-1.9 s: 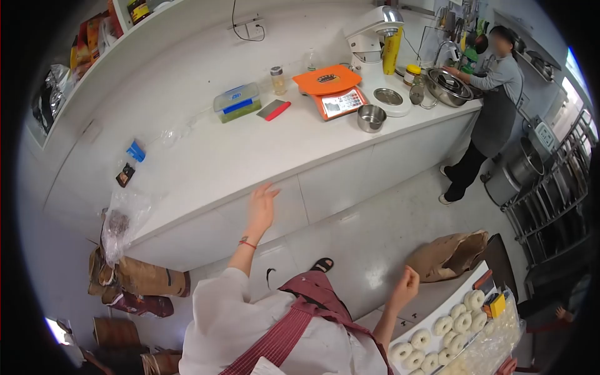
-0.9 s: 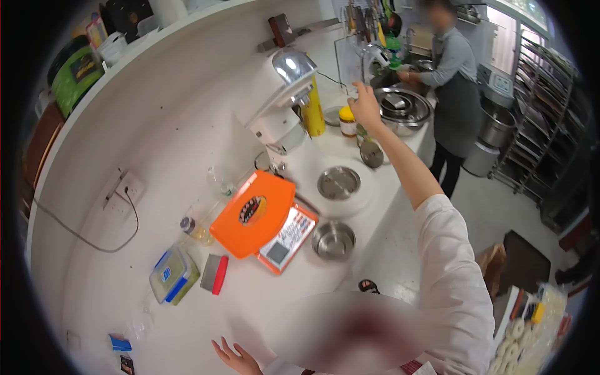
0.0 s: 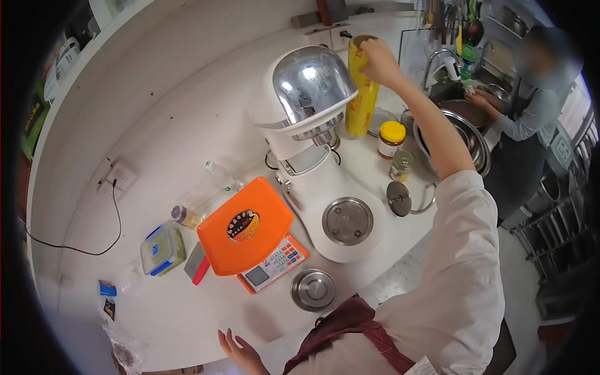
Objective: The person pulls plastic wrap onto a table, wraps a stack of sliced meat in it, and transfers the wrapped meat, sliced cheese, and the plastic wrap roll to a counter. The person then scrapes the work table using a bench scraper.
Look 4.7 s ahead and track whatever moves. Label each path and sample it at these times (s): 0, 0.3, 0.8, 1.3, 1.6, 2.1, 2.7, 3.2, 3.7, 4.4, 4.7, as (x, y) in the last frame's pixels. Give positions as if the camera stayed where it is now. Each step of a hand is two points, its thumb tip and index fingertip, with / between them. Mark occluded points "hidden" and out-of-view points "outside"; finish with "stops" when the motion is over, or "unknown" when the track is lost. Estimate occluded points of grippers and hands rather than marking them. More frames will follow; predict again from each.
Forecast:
yellow plastic wrap roll: (362, 88) (428, 69) outside outside outside outside outside hidden outside outside outside
left hand: (238, 337)/(229, 330) (240, 307)/(234, 297) outside outside outside outside unknown
right hand: (364, 65)/(363, 53) (460, 70)/(480, 59) unknown

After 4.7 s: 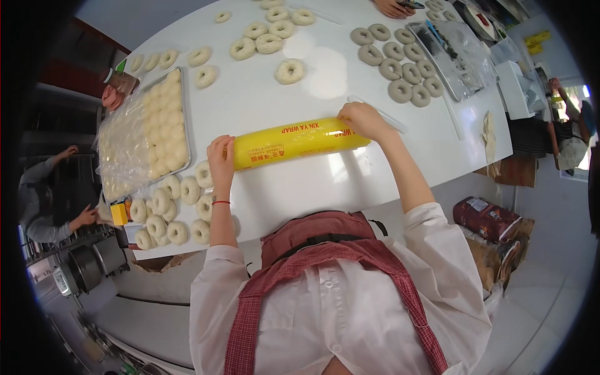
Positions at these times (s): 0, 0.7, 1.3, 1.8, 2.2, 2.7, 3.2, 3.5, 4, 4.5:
yellow plastic wrap roll: (298, 141) (289, 143) (286, 145) (287, 145) (290, 146) (290, 142) (288, 139) (283, 138) (278, 133) (268, 137)
pale dough ring: (290, 70) (290, 70) (290, 70) (290, 70) (290, 70) (290, 70) (290, 70) (290, 70) (276, 76) (213, 33)
left hand: (231, 142)/(232, 139) (270, 145)/(265, 134) (321, 140)/(321, 136) (316, 144)/(313, 138) (287, 155)/(283, 152) (260, 158)/(258, 155) (260, 153)/(255, 151) (261, 157)/(254, 155) (261, 157)/(253, 156) (261, 159)/(253, 160)
right hand: (347, 120)/(342, 119) (347, 128)/(350, 125) (357, 136)/(360, 133) (359, 135)/(360, 134) (358, 139)/(360, 136) (360, 136)/(362, 134) (362, 136)/(364, 133) (297, 69)/(297, 58) (277, 66)/(267, 61) (224, 44)/(233, 39)

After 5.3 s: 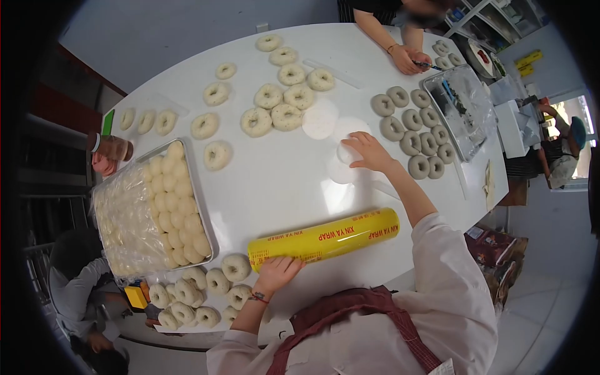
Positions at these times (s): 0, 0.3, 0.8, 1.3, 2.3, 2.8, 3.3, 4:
stack of white paper rounds: (351, 153) (352, 135) (364, 155) (367, 155) (362, 124) stops
stack of white paper rounds: (320, 121) (320, 121) (320, 121) (320, 121) (320, 121) (320, 121) (321, 117) (335, 118)
right hand: (352, 168)/(343, 138) (347, 148)/(344, 113) (340, 180)/(331, 157) (361, 171)/(380, 141) (361, 170)/(358, 159) (347, 153)/(347, 143) (315, 130)/(311, 122) (322, 127)/(319, 117)

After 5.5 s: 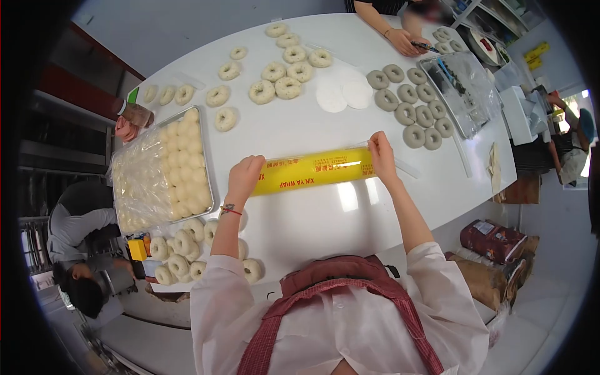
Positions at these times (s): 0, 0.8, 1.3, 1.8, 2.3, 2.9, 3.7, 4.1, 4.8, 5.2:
yellow plastic wrap roll: (314, 170) (282, 120) (285, 114) (281, 108) (280, 109) (280, 109) (281, 122) (293, 146) (303, 162) (305, 157)
left hand: (260, 165)/(261, 162) (206, 103)/(206, 101) (179, 56)/(179, 51) (156, 27)/(152, 24) (131, 39)/(126, 37) unknown
right hand: (370, 142)/(372, 142) (358, 65)/(362, 65) outside/(383, 0) outside outside unknown

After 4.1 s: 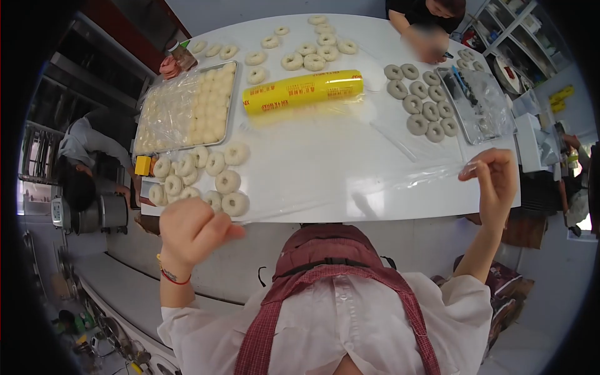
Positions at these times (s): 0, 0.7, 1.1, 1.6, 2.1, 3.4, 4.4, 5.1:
left hand: (242, 228)/(220, 220) (272, 270)/(266, 265) (292, 274)/(292, 268) (295, 259)/(302, 253) (285, 260)/(283, 256) (138, 132)/(134, 125) (168, 74)/(171, 76) (167, 68)/(173, 69)
right hand: (478, 161)/(481, 159) (441, 222)/(440, 218) (403, 243)/(401, 242) (382, 245)/(379, 240) (369, 257)/(373, 254) (168, 112)/(170, 104) (163, 67)/(163, 59) (169, 65)/(167, 58)

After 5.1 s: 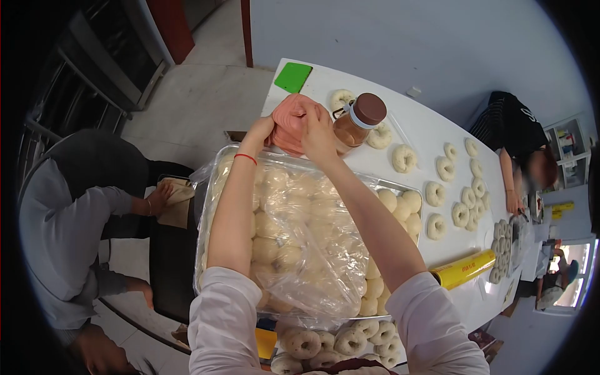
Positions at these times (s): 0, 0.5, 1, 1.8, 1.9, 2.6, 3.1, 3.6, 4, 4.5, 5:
stack of pink sliced meat: (294, 124) (286, 117) (199, 126) (202, 157) (200, 160) outside outside outside (454, 349) (458, 323) (456, 322)
left hand: (274, 112)/(283, 120) (246, 95)/(279, 105) (155, 136)/(186, 112) (152, 172)/(181, 143) (148, 178)/(178, 145) outside outside outside (447, 351)/(447, 341) (458, 326)/(452, 316) (453, 328)/(441, 320)
right hand: (304, 124)/(303, 104) (293, 123)/(289, 97) (267, 137)/(270, 136) (309, 132)/(307, 127) (305, 134)/(302, 129) outside outside outside/(432, 373) (468, 349)/(466, 336) (472, 320)/(461, 312) (471, 320)/(467, 311)

